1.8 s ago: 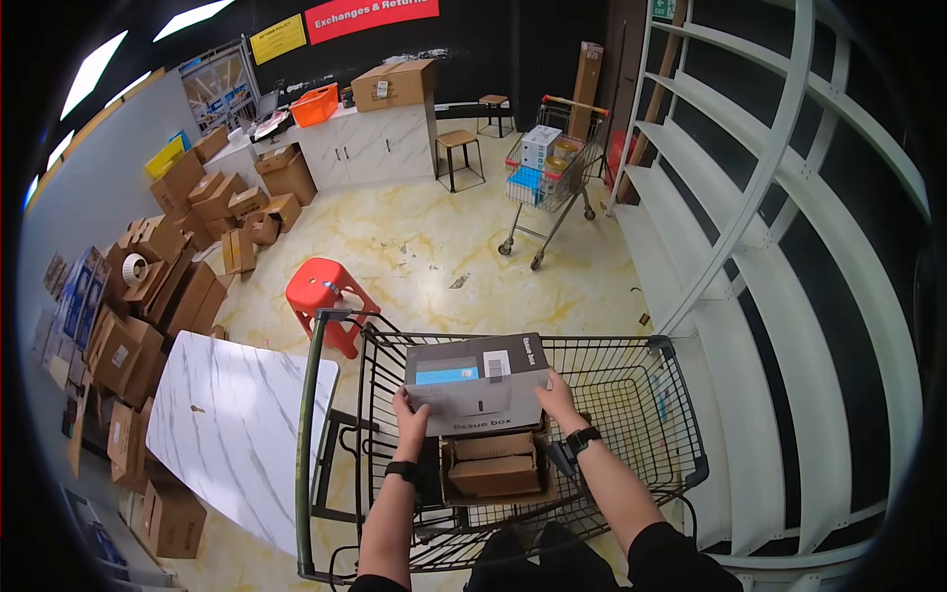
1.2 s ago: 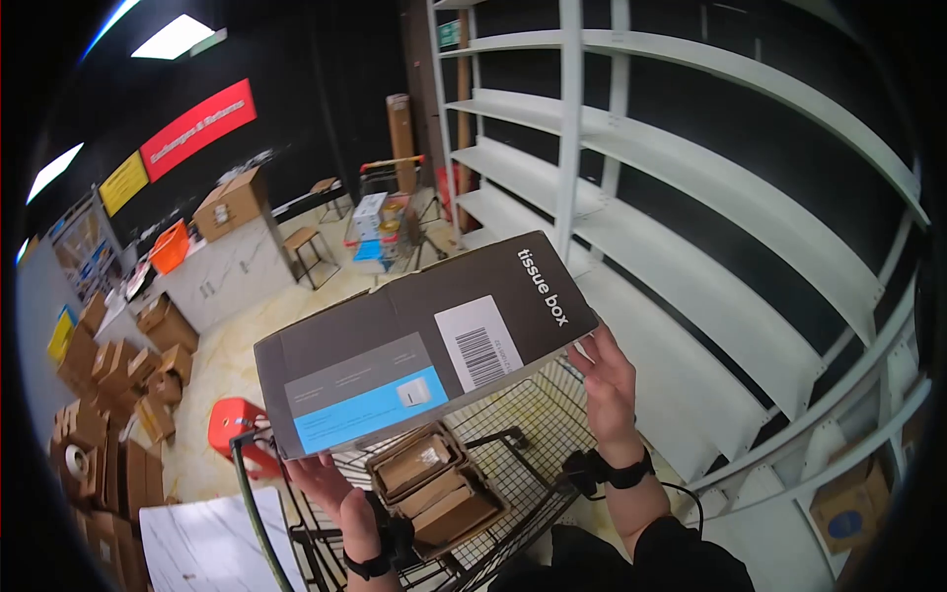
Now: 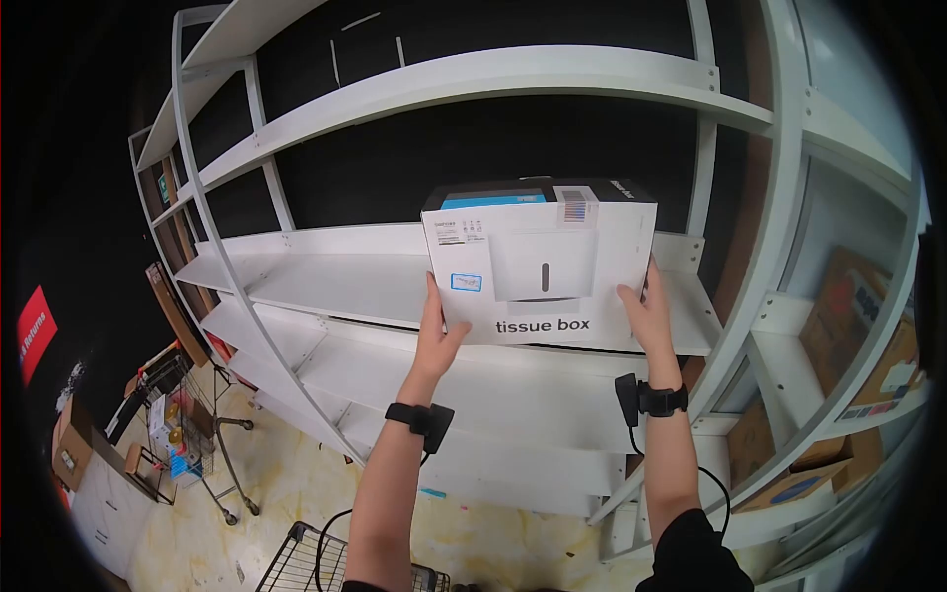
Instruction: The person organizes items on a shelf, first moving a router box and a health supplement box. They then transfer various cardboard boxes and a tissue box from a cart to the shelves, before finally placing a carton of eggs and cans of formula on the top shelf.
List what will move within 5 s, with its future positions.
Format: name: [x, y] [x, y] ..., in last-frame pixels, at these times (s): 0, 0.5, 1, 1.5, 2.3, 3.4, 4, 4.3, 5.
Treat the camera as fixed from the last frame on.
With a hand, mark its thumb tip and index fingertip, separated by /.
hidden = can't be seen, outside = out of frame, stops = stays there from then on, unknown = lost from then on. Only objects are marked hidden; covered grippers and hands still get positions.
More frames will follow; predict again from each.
white and dark gray tissue box carton: [540, 266] [488, 254] [359, 250] [344, 246] stops
open cardboard box with yellow tape: outside outside outside outside outside outside outside outside [355, 386]
left hand: [464, 326]/[431, 274] [445, 378]/[405, 341] [349, 507]/[314, 478] outside outside outside outside outside [334, 442]/[341, 442]
right hand: [624, 286]/[650, 250] [546, 300]/[568, 268] [395, 295]/[428, 267] [343, 337]/[348, 307] outside outside outside outside [492, 446]/[491, 418]

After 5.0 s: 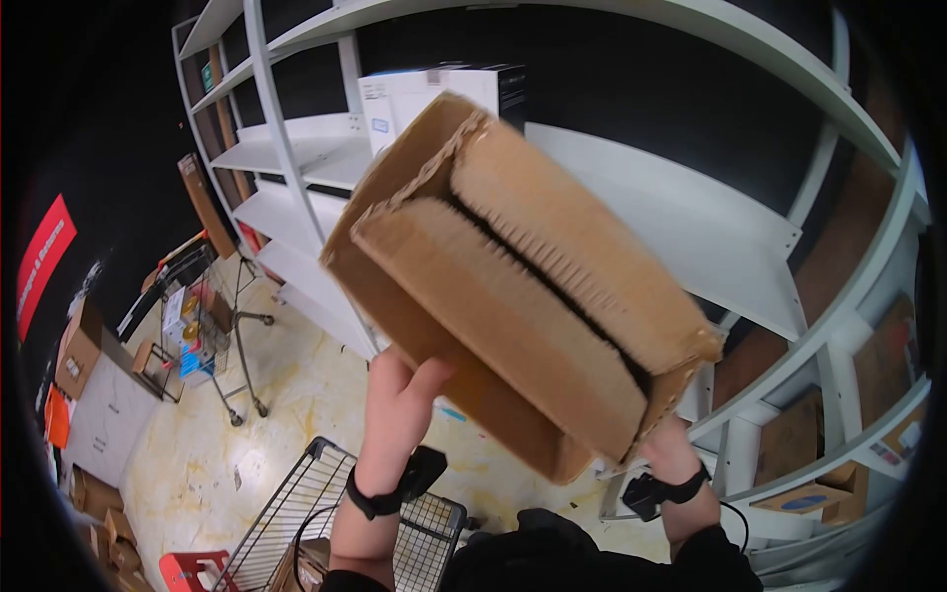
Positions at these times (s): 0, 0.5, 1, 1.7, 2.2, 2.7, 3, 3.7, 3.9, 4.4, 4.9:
open cardboard box with yellow tape: [518, 289] [678, 191] [682, 174] [671, 165] [601, 231] stops
open cardboard box with nested boxes and clear tape: [300, 567] [300, 567] [300, 567] [300, 567] [300, 567] [309, 585] [315, 581] [312, 572] [301, 576] [307, 523] [405, 385]
left hand: [442, 364]/[447, 363] [637, 189]/[617, 210] [642, 206]/[617, 199] [598, 238]/[561, 194] [374, 496]/[354, 482] outside [330, 589]/[340, 591] [327, 585]/[322, 576] [326, 588]/[323, 578] [344, 552]/[339, 541] [425, 444]/[425, 438]
right hand: [637, 389]/[618, 354] [781, 237]/[744, 251] [695, 267]/[742, 231] [713, 266]/[747, 248] [496, 431]/[488, 398] [411, 539]/[390, 524] [436, 531]/[422, 513] [431, 531]/[422, 515] [388, 545]/[379, 527] [355, 521]/[347, 477] [483, 421]/[485, 390]

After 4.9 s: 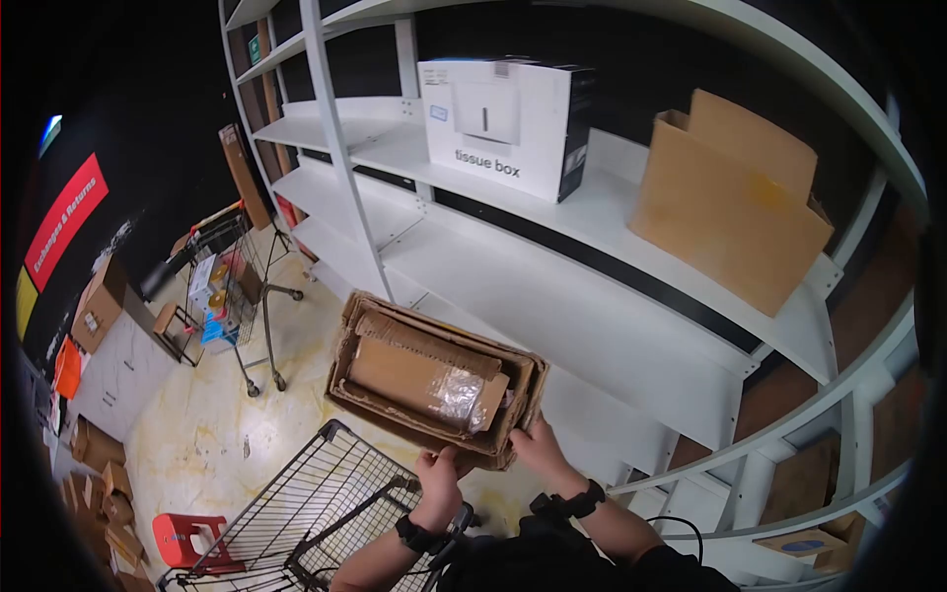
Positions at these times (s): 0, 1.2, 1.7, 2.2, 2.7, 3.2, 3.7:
open cardboard box with nested boxes and clear tape: [436, 380] [550, 291] [550, 291] [550, 291] hidden hidden hidden
black shopping cart with green handle: [318, 525] [318, 525] [290, 554] [279, 565] [269, 564] [294, 577] outside

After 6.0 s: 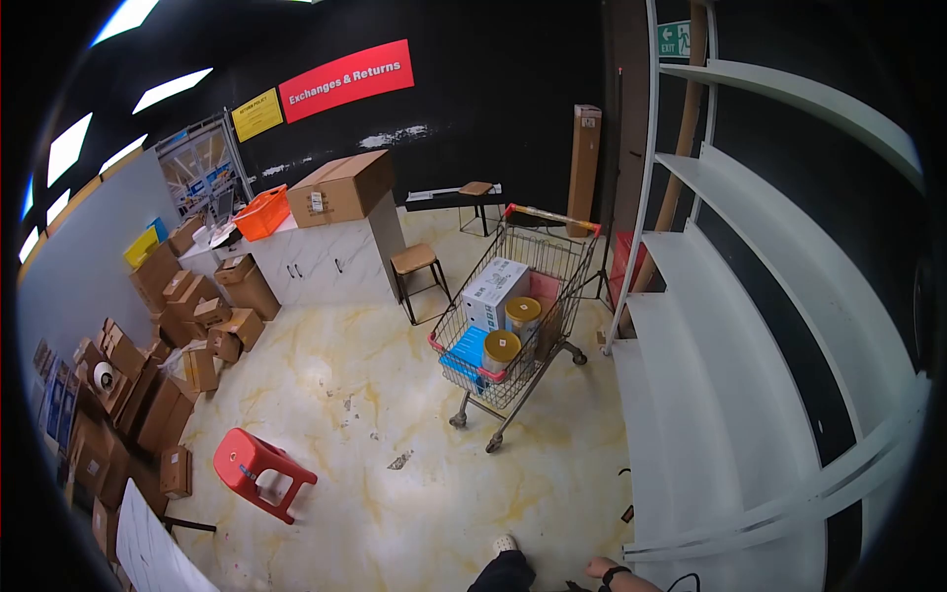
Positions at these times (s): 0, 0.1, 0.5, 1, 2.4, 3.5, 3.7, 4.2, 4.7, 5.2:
silver shopping cart with red trim: [511, 318] [511, 318] [511, 318] [511, 318] [518, 296] [537, 279] stops
white egg carton box with green print: [494, 293] [494, 293] [494, 293] [494, 293] [494, 293] [524, 288] [523, 292] [520, 231] [602, 144] [703, 156]

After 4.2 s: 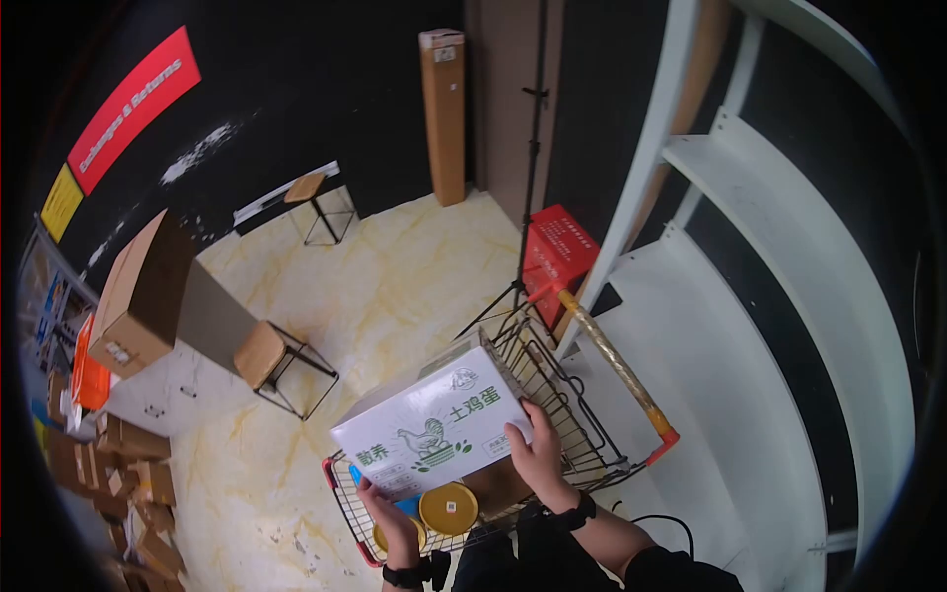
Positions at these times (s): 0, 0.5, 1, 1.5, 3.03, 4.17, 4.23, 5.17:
white egg carton box with green print: [432, 425] [747, 322] [849, 265] [829, 256] [827, 248] stops
silver formula can with gold lid: [448, 509] [448, 509] hidden hidden [443, 490] hidden hidden [900, 422]
left hand: [368, 485]/[370, 466] [561, 408]/[529, 306] [809, 280]/[780, 206] [772, 294]/[770, 250] [428, 547]/[400, 506] unknown
right hand: [511, 426]/[523, 403] [755, 474]/[810, 436] [844, 365]/[877, 365] [835, 358]/[859, 354] [441, 511]/[454, 455] unknown

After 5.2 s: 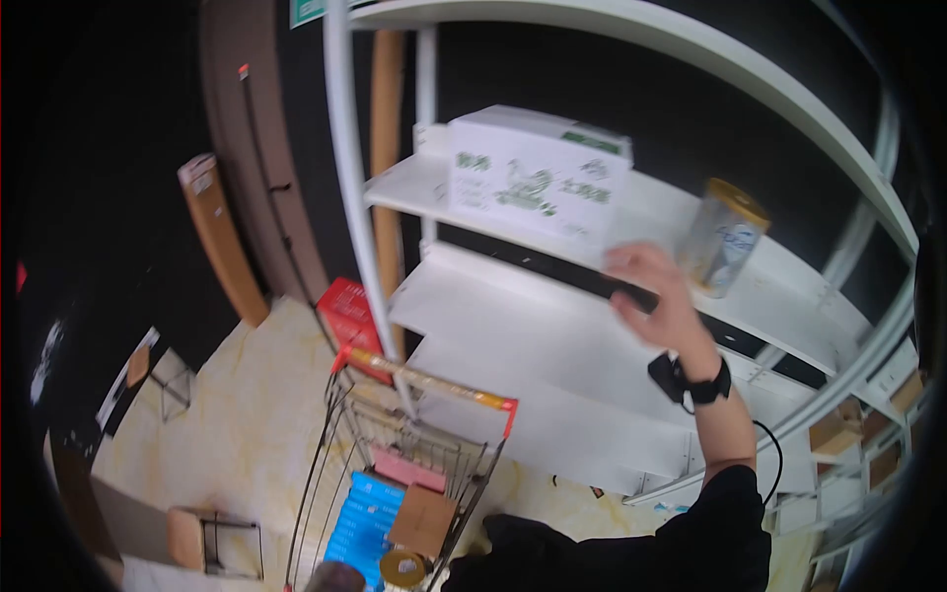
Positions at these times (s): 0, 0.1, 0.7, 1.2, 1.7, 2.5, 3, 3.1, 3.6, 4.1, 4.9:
silver formula can with gold lid: [722, 238] [722, 238] [722, 238] [722, 238] [722, 238] [740, 250] [743, 259] stops
silver formula can with gold lid: hidden [321, 590] [334, 567] [500, 493] [818, 384] [789, 285] stops
silver formula can with gold lid: [404, 567] [404, 567] [404, 567] [404, 567] [404, 567] [404, 567] [404, 567] [404, 567] [404, 567] [405, 565] [350, 579]

